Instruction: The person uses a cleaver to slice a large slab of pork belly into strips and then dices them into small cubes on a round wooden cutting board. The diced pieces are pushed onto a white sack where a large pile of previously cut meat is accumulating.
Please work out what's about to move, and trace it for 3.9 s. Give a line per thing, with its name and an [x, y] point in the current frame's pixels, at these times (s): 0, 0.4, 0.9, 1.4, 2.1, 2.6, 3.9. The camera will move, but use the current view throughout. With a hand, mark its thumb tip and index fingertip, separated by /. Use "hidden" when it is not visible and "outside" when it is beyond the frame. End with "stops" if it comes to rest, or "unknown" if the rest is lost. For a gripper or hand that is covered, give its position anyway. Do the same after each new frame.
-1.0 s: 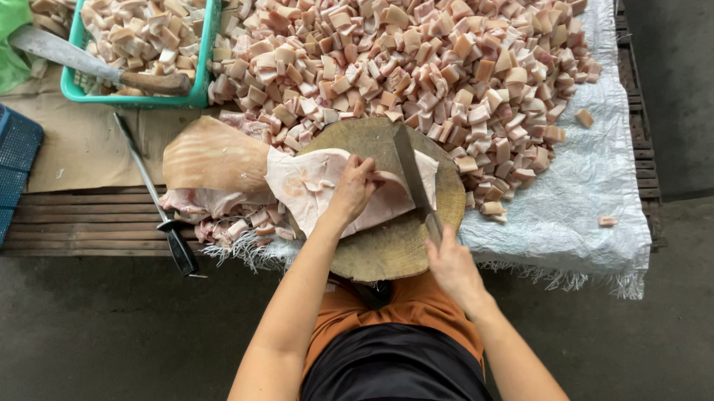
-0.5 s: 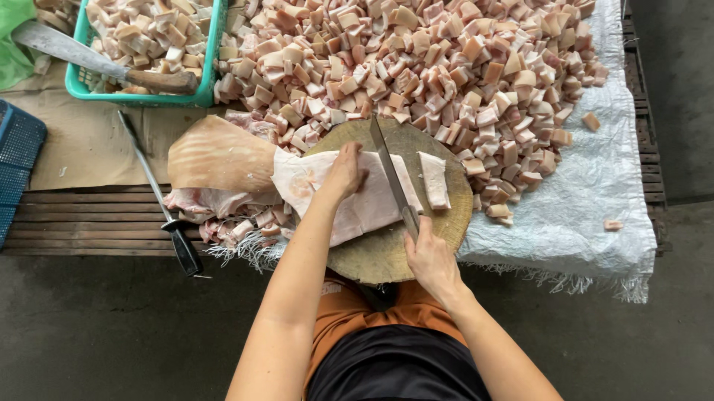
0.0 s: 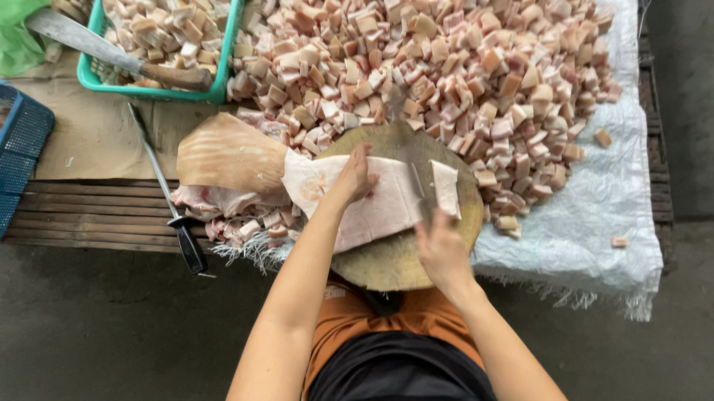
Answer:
cleaver with wooden handle: [415, 173] [388, 148] [459, 119] [418, 183] [431, 152] [388, 174] [413, 170]
pale pork belly slab: [355, 198] [344, 198] [340, 195] [335, 201] [357, 192] [357, 197] [350, 196]
left hand: [375, 175]/[368, 144] [380, 181]/[382, 166] [368, 184]/[372, 174] [352, 205]/[353, 195] [362, 150]/[361, 116] [367, 170]/[361, 141] [359, 189]/[364, 175]
right hand: [421, 221]/[433, 210] [401, 195]/[414, 189] [461, 229]/[466, 218] [437, 241]/[444, 237] [446, 224]/[455, 210] [404, 225]/[418, 214] [428, 238]/[437, 230]

